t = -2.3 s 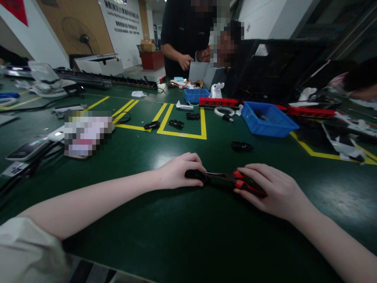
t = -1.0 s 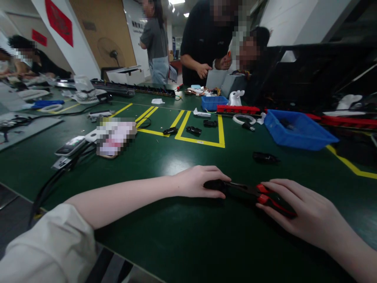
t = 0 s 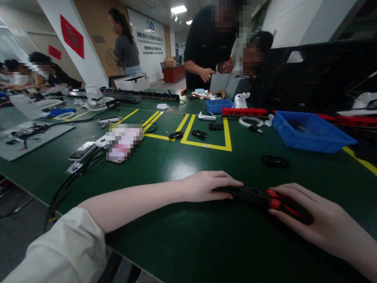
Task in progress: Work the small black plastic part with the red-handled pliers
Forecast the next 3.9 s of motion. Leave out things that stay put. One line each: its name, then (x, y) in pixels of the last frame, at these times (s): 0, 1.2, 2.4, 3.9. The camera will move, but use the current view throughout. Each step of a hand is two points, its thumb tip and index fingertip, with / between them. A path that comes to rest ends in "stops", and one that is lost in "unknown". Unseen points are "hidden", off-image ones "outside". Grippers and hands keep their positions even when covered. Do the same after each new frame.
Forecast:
left hand: (231, 199)/(245, 186) (233, 202)/(248, 189) (235, 203)/(238, 183) (237, 205)/(229, 190)

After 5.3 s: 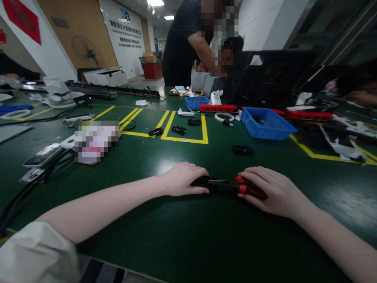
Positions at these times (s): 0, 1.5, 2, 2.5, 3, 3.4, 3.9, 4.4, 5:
red-handled needle-nose pliers: (240, 186) (237, 185) (242, 182) (243, 183) (242, 185) (241, 183) (244, 179) (242, 181) (240, 181)
right hand: (242, 191)/(238, 176) (239, 191)/(238, 174) (243, 188)/(241, 172) (244, 189)/(242, 172) (243, 189)/(240, 175) (242, 188)/(240, 174) (244, 186)/(242, 167) (242, 186)/(240, 169) (240, 188)/(240, 173)

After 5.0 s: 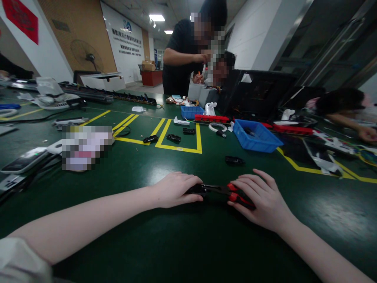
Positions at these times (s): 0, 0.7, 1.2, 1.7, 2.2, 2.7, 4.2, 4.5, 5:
right hand: (231, 199)/(231, 184) (232, 200)/(229, 184) (235, 195)/(229, 182) (236, 195)/(230, 185) (242, 191)/(230, 179) (239, 193)/(228, 179) (234, 196)/(228, 184) stops

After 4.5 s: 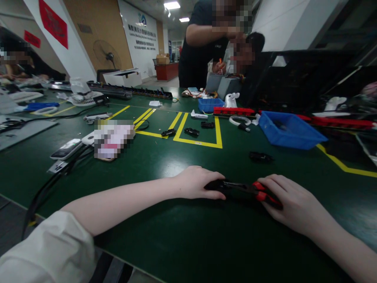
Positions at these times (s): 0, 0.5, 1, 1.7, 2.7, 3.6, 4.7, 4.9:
red-handled needle-nose pliers: (257, 191) (257, 191) (263, 192) (260, 195) (257, 191) (253, 195) stops
left hand: (225, 199)/(225, 181) (225, 203)/(226, 182) (224, 198)/(231, 181) (215, 185)/(230, 186) (222, 202)/(230, 175) (223, 205)/(230, 175) stops
right hand: (262, 197)/(255, 183) (264, 195)/(257, 183) (272, 192)/(261, 178) (271, 195)/(258, 181) (260, 195)/(257, 180) (249, 203)/(253, 185) stops

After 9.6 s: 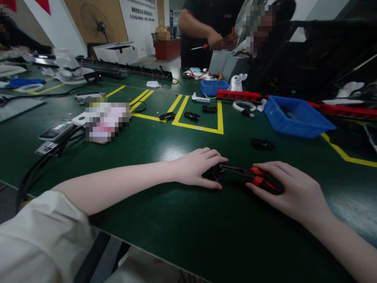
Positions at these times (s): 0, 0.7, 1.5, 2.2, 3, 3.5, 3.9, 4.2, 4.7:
red-handled needle-nose pliers: (254, 175) (275, 186) (287, 170) (282, 164) (260, 181) (255, 176) (256, 174) (267, 171) outside
small black plastic part: (214, 172) (215, 176) (216, 171) (216, 171) (216, 171) (215, 171) (213, 168) (213, 167) (236, 160)
left hand: (220, 188)/(230, 162) (221, 190)/(234, 165) (280, 226)/(288, 236) (251, 187)/(249, 184) (201, 144)/(207, 149) (207, 156)/(211, 156) (206, 155)/(209, 155) (207, 156)/(212, 153) (227, 157)/(234, 154)
right hand: (251, 183)/(254, 169) (270, 188)/(269, 170) (279, 173)/(284, 159) (273, 171)/(280, 159) (260, 184)/(258, 167) (258, 178)/(255, 162) (263, 177)/(256, 163) (268, 175)/(268, 160) (349, 161)/outside

